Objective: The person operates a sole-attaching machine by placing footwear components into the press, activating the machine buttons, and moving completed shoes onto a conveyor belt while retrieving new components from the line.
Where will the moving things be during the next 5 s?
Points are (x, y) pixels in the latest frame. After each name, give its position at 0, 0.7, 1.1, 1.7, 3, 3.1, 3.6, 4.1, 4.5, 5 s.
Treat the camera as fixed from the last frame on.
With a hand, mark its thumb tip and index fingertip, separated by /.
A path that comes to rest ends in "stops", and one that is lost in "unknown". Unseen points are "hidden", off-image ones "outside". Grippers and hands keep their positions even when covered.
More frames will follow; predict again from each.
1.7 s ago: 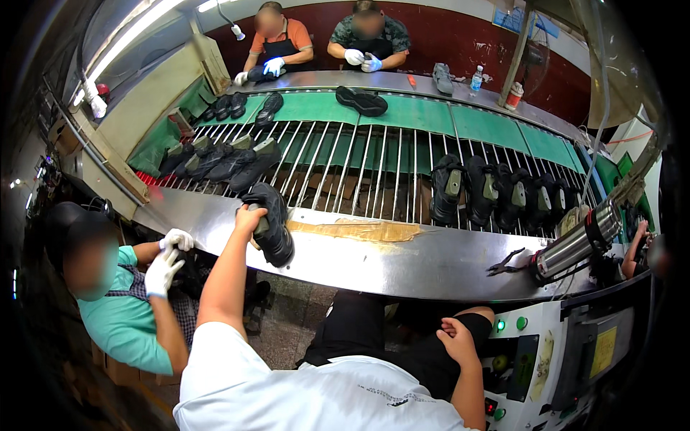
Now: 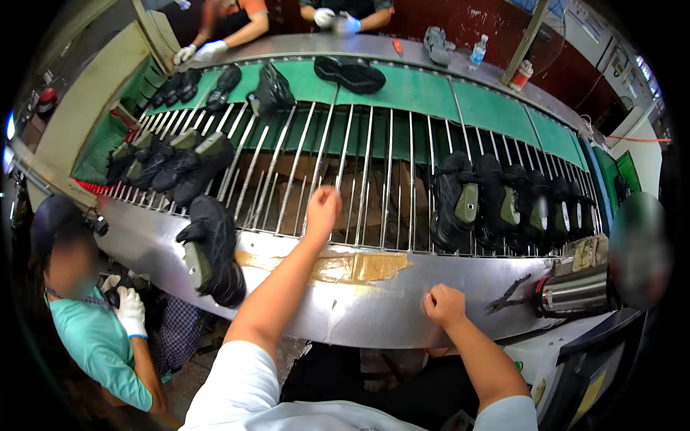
black shoe on a green last: (349, 74) (349, 74) (345, 79) (348, 157) outside outside hidden hidden outside outside
left hand: (338, 193)/(339, 194) (339, 65)/(328, 87) (353, 68)/(333, 85) (319, 147)/(345, 155) outside outside (423, 309)/(419, 310) (411, 295)/(411, 298) outside (459, 428)/(456, 425)
right hand: (429, 296)/(435, 298) (421, 309)/(429, 314) (416, 314)/(426, 318) (419, 303)/(426, 306) outside outside unknown

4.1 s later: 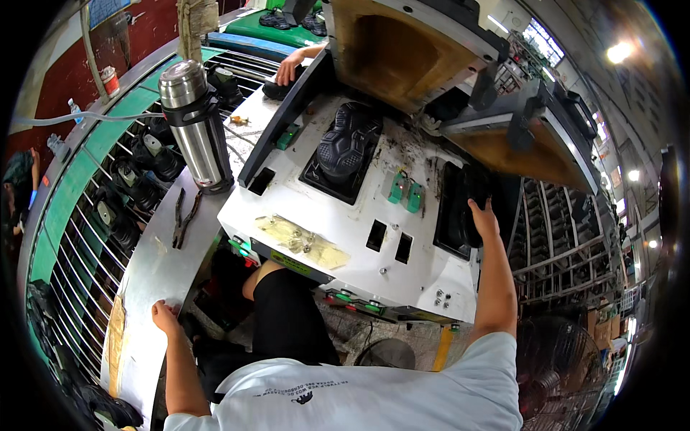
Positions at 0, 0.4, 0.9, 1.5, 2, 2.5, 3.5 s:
black shoe on a green last: (348, 141) (348, 141) (348, 141) (349, 129) (372, 148) (177, 274) (99, 260)
left hand: (163, 299)/(167, 299) (346, 326)/(344, 322) (315, 305)/(314, 304) (144, 344)/(149, 345) (157, 322)/(160, 320) (138, 323)/(152, 285) (92, 255)/(86, 261)
right hand: (471, 204)/(490, 199) (474, 332)/(468, 331) (391, 326)/(387, 329) (336, 125)/(376, 115) (339, 182)/(382, 170) (215, 297)/(213, 271) (200, 310)/(202, 303)

